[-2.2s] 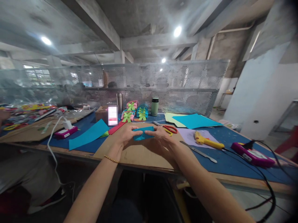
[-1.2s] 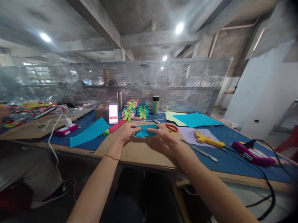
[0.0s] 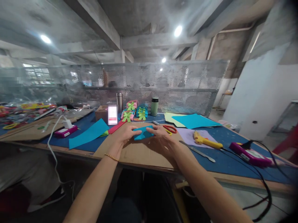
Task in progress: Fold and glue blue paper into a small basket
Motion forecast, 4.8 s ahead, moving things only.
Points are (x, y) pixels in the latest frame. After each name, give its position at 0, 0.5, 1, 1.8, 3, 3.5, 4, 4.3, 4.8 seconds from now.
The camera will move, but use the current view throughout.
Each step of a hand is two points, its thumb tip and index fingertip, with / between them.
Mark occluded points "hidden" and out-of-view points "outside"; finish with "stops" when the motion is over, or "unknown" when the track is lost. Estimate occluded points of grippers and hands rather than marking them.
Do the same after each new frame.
small folded blue paper piece: (143, 133) (145, 124) (144, 125) (143, 127) stops
long blue paper strip: (89, 134) (89, 134) (89, 134) (81, 137) (150, 144) (152, 146) (147, 145) stops
left hand: (143, 132)/(141, 133) (132, 122)/(130, 124) (134, 124)/(131, 124) (107, 126)/(107, 122) (148, 148)/(149, 149) (142, 148)/(143, 149) (132, 143)/(132, 146) (134, 137)/(132, 141) (133, 138)/(132, 140)
right hand: (147, 130)/(147, 131) (151, 120)/(151, 121) unknown

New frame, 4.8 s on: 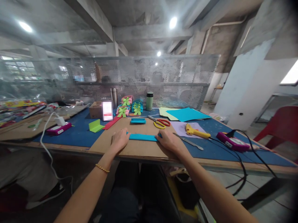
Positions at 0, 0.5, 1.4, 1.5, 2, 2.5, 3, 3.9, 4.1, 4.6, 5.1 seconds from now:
left hand: (129, 133)/(127, 135) (127, 134)/(127, 136) (128, 133)/(126, 134) (128, 133)/(126, 134) (128, 132)/(128, 129) (133, 135)/(136, 138) (146, 143)/(147, 135) (148, 146)/(149, 138) (150, 146)/(149, 138) (148, 146)/(149, 138) (146, 147)/(143, 140)
right hand: (157, 136)/(160, 137) (158, 136)/(160, 137) (159, 135)/(160, 137) (159, 135)/(161, 137) (162, 135)/(162, 136) (163, 135)/(162, 137) (162, 135)/(162, 136) (146, 147)/(148, 146) (147, 146)/(149, 148) (164, 142)/(165, 145) (149, 145)/(151, 148)

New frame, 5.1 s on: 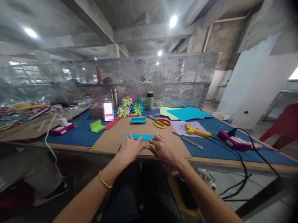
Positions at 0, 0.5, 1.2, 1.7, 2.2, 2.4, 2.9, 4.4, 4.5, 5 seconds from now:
long blue paper strip: (144, 137) (142, 137) (142, 136) (143, 136) (144, 137) (144, 137) (143, 137) (150, 144) (146, 142) (144, 139)
left hand: (146, 146)/(143, 139) (134, 143)/(128, 137) (136, 141)/(132, 143) (153, 148)/(152, 141) (153, 150)/(150, 141) (153, 149)/(150, 140) (133, 144)/(130, 141) (150, 157)/(152, 147) (147, 157)/(148, 145) (148, 143)/(147, 138)
right hand: (149, 144)/(151, 147) (149, 145)/(151, 147) (150, 144)/(151, 147) (150, 145)/(151, 148) (163, 142)/(165, 146) (150, 145)/(150, 145) (149, 146)/(150, 146) (184, 148)/(186, 149) (191, 142)/(192, 142) (194, 143)/(194, 145)

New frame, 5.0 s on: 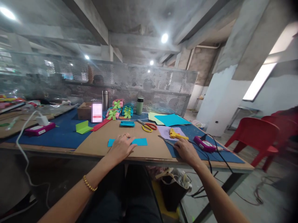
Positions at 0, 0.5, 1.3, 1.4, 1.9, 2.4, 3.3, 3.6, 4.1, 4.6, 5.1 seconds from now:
metal knife: (169, 142) (170, 143) (171, 143) (171, 142) (165, 137) (154, 147) (150, 147) (151, 149) (148, 148) stops
left hand: (135, 145)/(134, 140) (136, 145)/(134, 140) (134, 145)/(134, 141) (134, 145)/(133, 141) (133, 145)/(134, 142) (135, 142)/(134, 141) (134, 144)/(141, 143) (133, 144)/(142, 142) (132, 144)/(141, 142) (132, 143)/(140, 139) (130, 156)/(130, 146)
right hand: (174, 146)/(175, 148) (176, 146)/(175, 147) (174, 146)/(176, 148) (175, 146)/(177, 148) (169, 140)/(167, 139) (157, 146)/(150, 145) (154, 148)/(146, 145) (155, 150)/(147, 147) (150, 150)/(145, 150) (150, 151)/(146, 153) (151, 149)/(149, 149)

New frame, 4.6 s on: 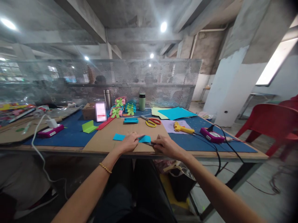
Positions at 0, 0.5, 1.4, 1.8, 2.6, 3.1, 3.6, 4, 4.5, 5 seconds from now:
long blue paper strip: (132, 138) (136, 140) (140, 142) (141, 142) (139, 143) (139, 142) (138, 142) (137, 141) (136, 141) (139, 141)
metal knife: (151, 144) (153, 145) (154, 144) (156, 145) (149, 145) (147, 145) (146, 146) (144, 145) (141, 145) (146, 148)
left hand: (137, 139)/(145, 135) (136, 151)/(135, 141) (133, 141)/(144, 140) (133, 141)/(143, 140) (133, 141)/(143, 140) (133, 142)/(143, 141) (127, 141)/(136, 141) (125, 141)/(136, 140) (125, 141)/(136, 140) (128, 142)/(136, 138)
right hand: (155, 146)/(152, 147) (157, 144)/(154, 144) (158, 144)/(155, 145) (160, 145)/(157, 145) (153, 145)/(151, 145) (151, 146)/(149, 147) (150, 146)/(148, 147) (147, 146)/(145, 147) (145, 146)/(143, 147) (152, 148)/(149, 149)

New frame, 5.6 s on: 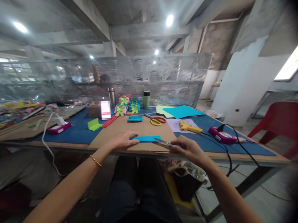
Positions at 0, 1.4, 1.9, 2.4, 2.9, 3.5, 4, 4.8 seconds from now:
long blue paper strip: (145, 139) (139, 139) (138, 138) (138, 138) (136, 139) (134, 139) (134, 140) (143, 140)
metal knife: (165, 143) (141, 143) (139, 143) (138, 144) (136, 144) (133, 143) (133, 145) (173, 129)
left hand: (139, 141)/(139, 136) (125, 141)/(131, 139) (125, 141)/(132, 139) (126, 139)/(132, 139) (126, 139)/(132, 139) (126, 139)/(132, 139) (126, 139)/(132, 139) (134, 143)/(135, 136)
right hand: (172, 146)/(170, 147) (144, 144)/(142, 145) (142, 144)/(140, 145) (141, 144)/(139, 145) (140, 144)/(138, 145) (137, 144)/(135, 146) (137, 147)/(134, 147) (179, 131)/(177, 131)

